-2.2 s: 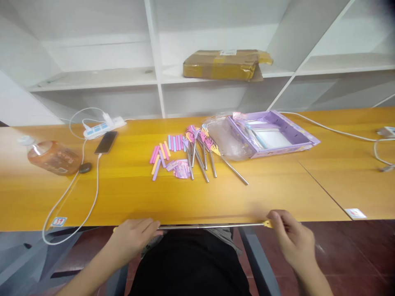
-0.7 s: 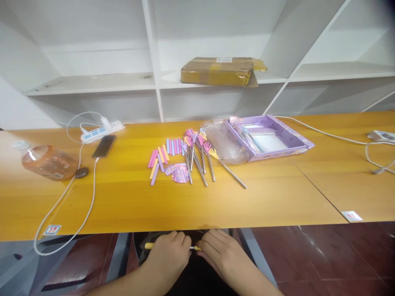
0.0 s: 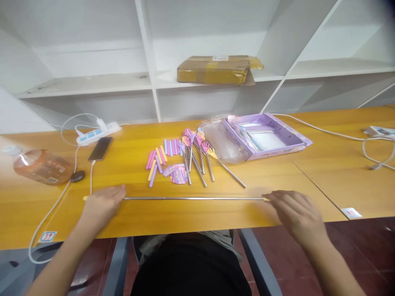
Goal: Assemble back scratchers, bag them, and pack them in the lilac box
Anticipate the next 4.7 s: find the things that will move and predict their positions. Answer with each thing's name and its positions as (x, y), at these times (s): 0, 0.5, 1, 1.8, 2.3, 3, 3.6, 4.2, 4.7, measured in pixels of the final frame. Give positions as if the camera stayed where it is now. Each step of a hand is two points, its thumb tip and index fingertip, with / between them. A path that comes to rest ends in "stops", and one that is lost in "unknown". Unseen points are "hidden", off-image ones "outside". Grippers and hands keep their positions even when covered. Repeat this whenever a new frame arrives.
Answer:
yellow telescopic back scratcher: (188, 198) (194, 198) (199, 195) (181, 204) (182, 203) (177, 201) (191, 194) (190, 190) (183, 200)
left hand: (120, 193)/(124, 198) (128, 197)/(125, 201) (132, 196)/(134, 199) (172, 202)/(175, 206) (172, 199)/(174, 205) (161, 197)/(165, 204) (117, 192)/(126, 193) (127, 189)/(129, 196) (161, 204)/(164, 206)
right hand: (270, 203)/(261, 199) (274, 200)/(268, 195) (268, 198)/(264, 194) (197, 204)/(192, 203) (199, 202)/(193, 201) (211, 199)/(201, 196) (279, 192)/(268, 186) (267, 190)/(261, 183) (222, 198)/(206, 189)

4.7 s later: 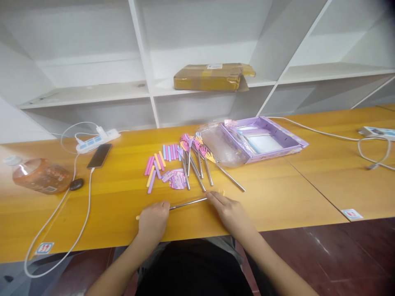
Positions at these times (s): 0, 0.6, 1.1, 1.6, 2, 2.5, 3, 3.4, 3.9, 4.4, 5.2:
yellow telescopic back scratcher: (182, 206) (177, 206) (179, 201) (180, 198) (181, 199) (182, 199) (182, 201) (184, 197) (222, 199) (209, 211) (209, 210)
clear plastic sleeve: hidden hidden hidden hidden hidden (227, 146) (183, 169) (162, 189) (149, 187) (136, 190) (146, 191)
left hand: (160, 210)/(163, 213) (170, 206)/(172, 211) (175, 204)/(178, 203) (172, 207)/(180, 199) (174, 205)/(181, 197) (175, 204)/(182, 196) (185, 212)/(187, 211) (190, 213)/(190, 218) (184, 211)/(181, 218) (174, 199)/(174, 206) (180, 205)/(184, 213)
right hand: (221, 203)/(205, 194) (193, 208)/(185, 203) (200, 204)/(186, 194) (229, 153)/(232, 144) (230, 153)/(232, 150) (234, 152)/(235, 151) (219, 183)/(220, 186) (204, 202)/(192, 198) (224, 197)/(217, 203) (203, 210)/(201, 213) (202, 209)/(202, 211)

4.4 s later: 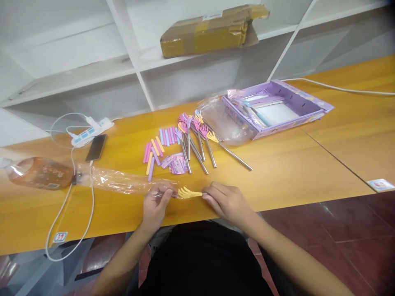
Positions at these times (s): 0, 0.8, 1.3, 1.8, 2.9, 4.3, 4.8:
yellow telescopic back scratcher: (211, 195) (210, 194) (210, 196) (190, 187) (172, 187) (175, 187) (171, 184)
clear plastic sleeve: (130, 183) (141, 182) (135, 180) (120, 171) (146, 163) (173, 184) (168, 182)
left hand: (171, 187)/(173, 193) (179, 193)/(184, 200) (183, 196)/(187, 205) (168, 186)/(166, 185) (172, 187)/(177, 188) (182, 192)/(183, 190) (178, 190)/(177, 190)
right hand: (204, 195)/(203, 197) (203, 194)/(204, 195) (202, 195)/(202, 192) (201, 191)/(203, 193) (195, 216)/(191, 206) (197, 210)/(184, 203) (195, 217)/(188, 215)

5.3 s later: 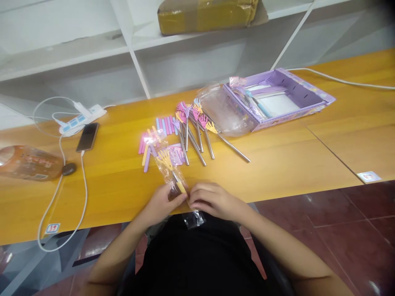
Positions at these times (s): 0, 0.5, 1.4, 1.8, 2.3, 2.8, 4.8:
yellow telescopic back scratcher: (176, 178) (168, 175) (179, 175) (180, 175) (181, 180) (180, 181) hidden
clear plastic sleeve: (173, 175) (162, 168) (175, 161) (175, 160) (176, 169) (175, 171) (173, 219)
left hand: (187, 192)/(186, 191) (177, 182)/(176, 183) (192, 204)/(191, 197) (191, 201)/(192, 196) (194, 207)/(200, 194) (190, 204)/(195, 189) unknown
right hand: (192, 207)/(190, 206) (193, 208)/(188, 207) (188, 202)/(195, 195) (188, 200)/(197, 202) (188, 209)/(188, 206) (191, 206)/(192, 209) (172, 180)/(177, 182)

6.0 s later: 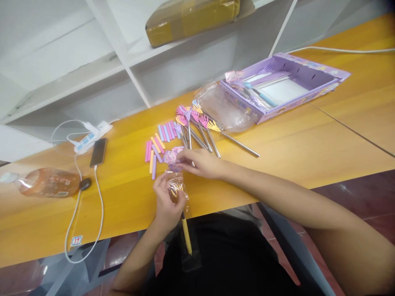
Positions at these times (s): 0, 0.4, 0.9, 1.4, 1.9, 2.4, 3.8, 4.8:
purple label card: (174, 164) (175, 161) (175, 164) (175, 170) (173, 169) (173, 172) (178, 178) (178, 177)
left hand: (180, 190)/(168, 174) (181, 190)/(170, 171) (180, 190)/(171, 172) (180, 191)/(184, 180) (181, 192)/(179, 176) unknown
right hand: (177, 165)/(177, 163) (179, 158)/(174, 157) (178, 162)/(167, 160) (178, 166)/(175, 168) (178, 165)/(173, 163) (177, 161)/(175, 164) (176, 162)/(175, 161) (178, 175)/(175, 174)

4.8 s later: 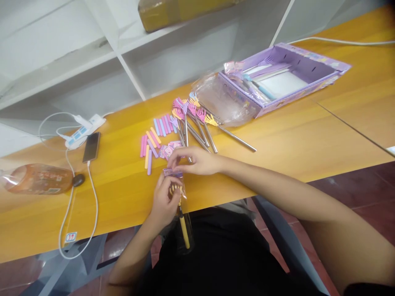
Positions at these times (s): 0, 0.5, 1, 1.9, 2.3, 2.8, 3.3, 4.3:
yellow telescopic back scratcher: (181, 215) (181, 215) (180, 215) (178, 217) (190, 198) (177, 169) (270, 21) (252, 93)
clear plastic sleeve: (181, 212) (181, 213) (180, 211) (178, 213) (187, 196) (174, 165) outside (249, 91)
purple label card: (173, 173) (175, 177) (175, 174) (178, 174) (154, 167) (160, 122) outside (223, 71)
left hand: (178, 186)/(182, 186) (177, 186)/(167, 172) unknown
right hand: (173, 171)/(170, 170) (174, 174)/(172, 174) (170, 175)/(175, 171) (178, 178)/(179, 177) (176, 180)/(180, 181) (173, 170)/(176, 167) (258, 35)/(259, 39) (248, 93)/(246, 88)

